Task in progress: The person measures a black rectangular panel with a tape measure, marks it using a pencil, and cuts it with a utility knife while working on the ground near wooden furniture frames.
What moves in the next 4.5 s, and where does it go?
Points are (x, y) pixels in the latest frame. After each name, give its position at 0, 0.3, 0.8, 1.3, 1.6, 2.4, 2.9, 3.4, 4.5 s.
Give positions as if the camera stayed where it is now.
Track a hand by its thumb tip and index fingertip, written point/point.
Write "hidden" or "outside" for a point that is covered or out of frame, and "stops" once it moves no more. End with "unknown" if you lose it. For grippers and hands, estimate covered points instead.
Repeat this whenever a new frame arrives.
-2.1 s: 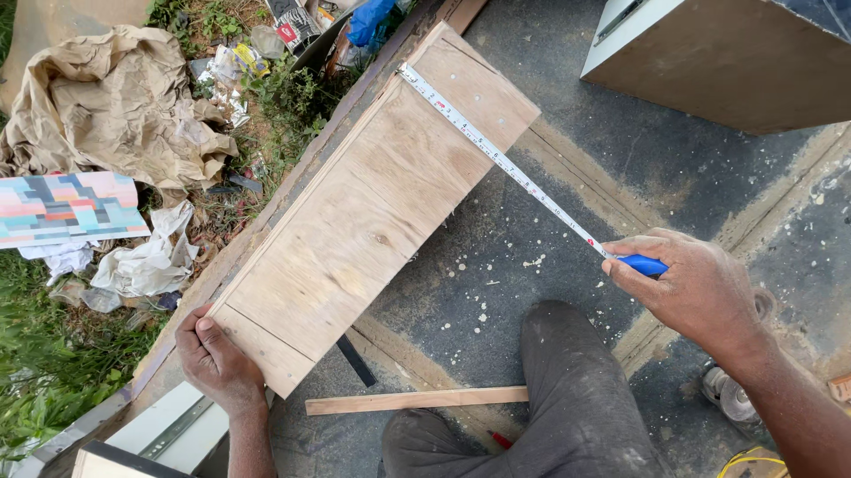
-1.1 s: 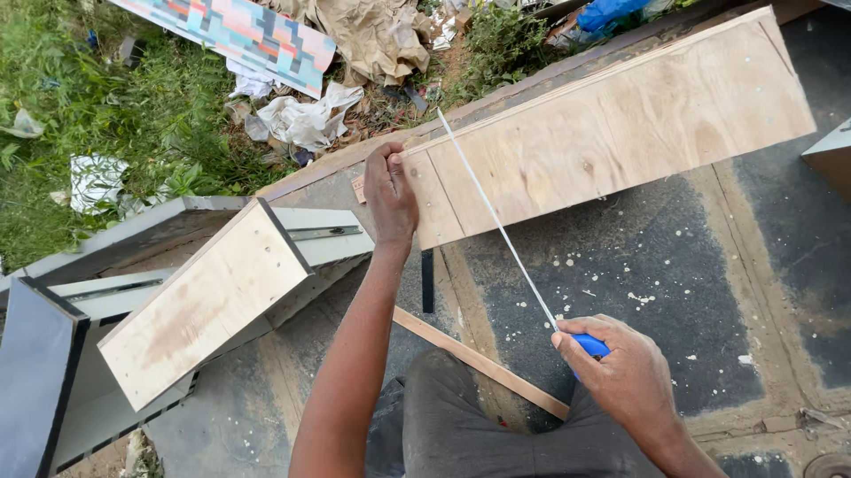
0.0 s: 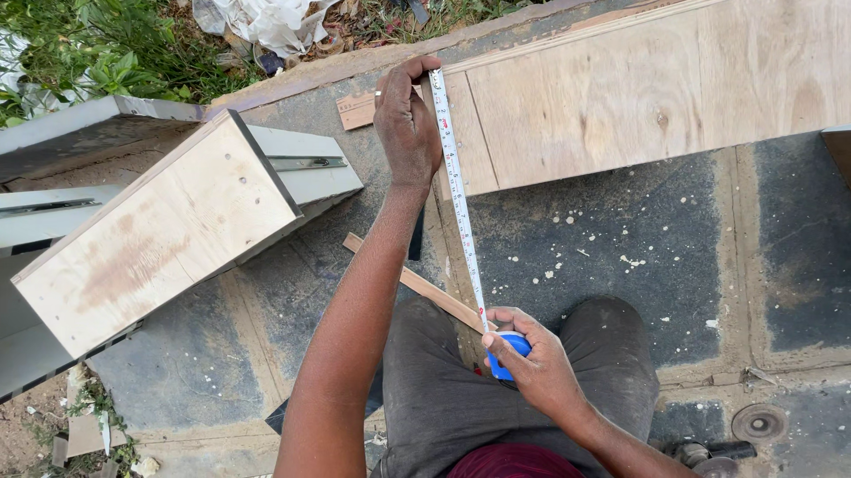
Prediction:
blue tape measure: (507, 353) (676, 289) outside outside outside (402, 300) (377, 311) (385, 309) (196, 409)
left hand: (410, 90)/(430, 60) (405, 77)/(417, 33) (407, 77)/(431, 49) (406, 63)/(424, 47) (404, 60)/(423, 41) (211, 203)/(193, 191) (210, 104)/(204, 97) (227, 108)/(205, 104) (38, 256)/(39, 240)
right hand: (485, 336)/(484, 318) (650, 276)/(649, 263) outside outside outside (375, 299)/(388, 286) (350, 306)/(366, 295) (357, 304)/(370, 296) (164, 409)/(186, 400)

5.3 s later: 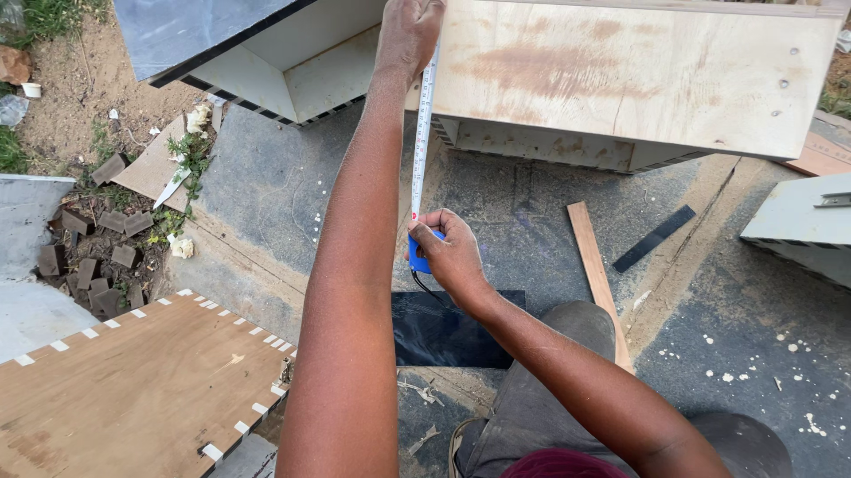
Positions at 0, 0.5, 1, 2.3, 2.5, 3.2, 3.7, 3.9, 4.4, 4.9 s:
blue tape measure: (424, 248) (611, 154) outside (689, 334) (657, 348) (685, 360) stops
black marbled rectangular panel: (436, 329) (436, 329) (436, 329) (436, 329) (436, 329) (426, 314) (422, 292) (416, 266) (599, 31) (600, 32)
left hand: outside (348, 10)/(386, 4) (381, 70)/(385, 70) outside outside (386, 314)/(350, 303) (336, 305)/(324, 303) (303, 280)/(289, 275) (405, 27)/(405, 9) (409, 27)/(401, 20)
right hand: (416, 221)/(417, 226) (596, 166)/(605, 156) outside (667, 328)/(673, 313) (641, 341)/(651, 326) (544, 291)/(545, 278) (515, 280)/(515, 258) (558, 245)/(566, 221) (815, 12)/outside (804, 21)/(821, 8)

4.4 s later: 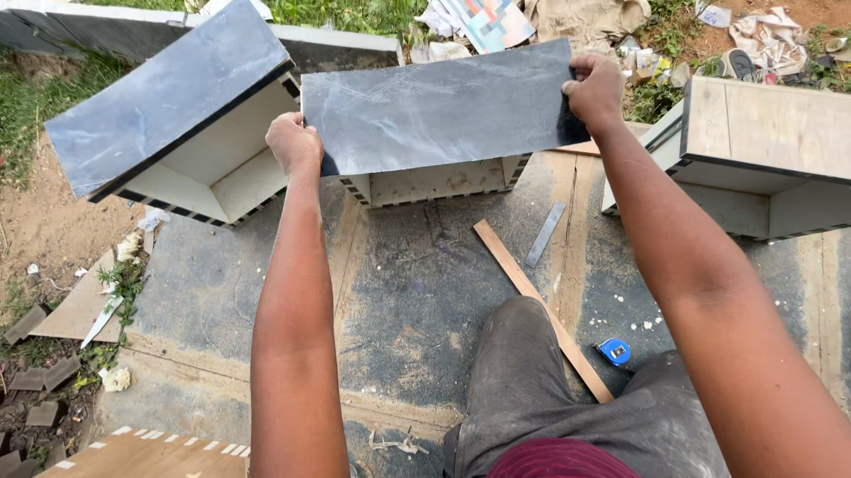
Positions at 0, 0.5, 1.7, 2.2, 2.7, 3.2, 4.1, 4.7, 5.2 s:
blue tape measure: (613, 352) (613, 352) (613, 352) (613, 352) (590, 341) (557, 343) (617, 354) stops
black marbled rectangular panel: (443, 109) (444, 109) (424, 203) (368, 337) (396, 332) stops
left hand: (306, 128)/(305, 117) (310, 129)/(303, 125) (286, 279)/(280, 268) (334, 427)/(341, 427) (422, 355)/(409, 348) (558, 341)/(543, 327) (552, 133)/(563, 126) (574, 187)/(564, 186) (558, 145)/(555, 145)
right hand: (565, 84)/(572, 64) (562, 89)/(568, 82) (548, 161)/(550, 155) (582, 319)/(574, 299) (585, 351)/(596, 329) (541, 351)/(551, 332) (603, 344)/(605, 329) (611, 334)/(612, 322) (608, 336)/(608, 324)

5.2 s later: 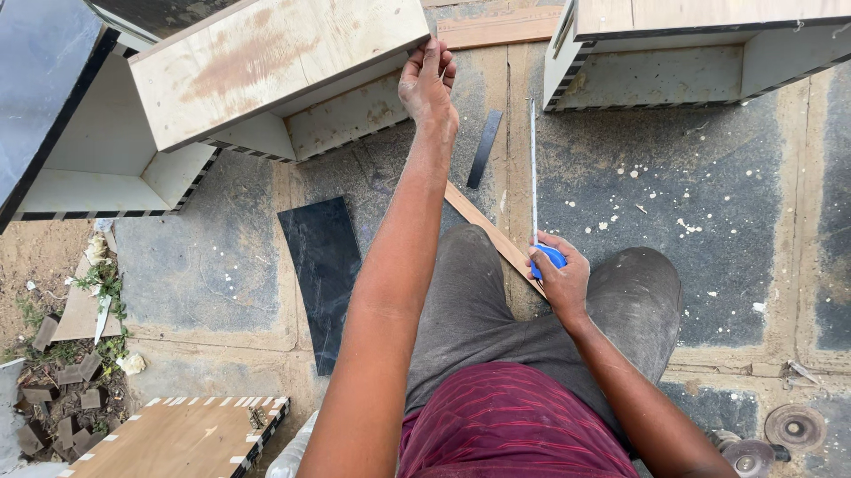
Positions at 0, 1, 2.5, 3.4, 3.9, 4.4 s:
blue tape measure: (547, 259) (468, 142) (272, 41) (115, 190) (64, 205) (638, 392)
left hand: (434, 45)/(434, 46) outside outside (176, 74)/(184, 74) (166, 84)/(177, 87) (303, 292)/(295, 295)
right hand: (533, 249)/(536, 235) (466, 154)/(470, 145) (374, 108)/(377, 104) (201, 183)/(209, 178) (201, 188)/(207, 175) (644, 294)/(655, 264)

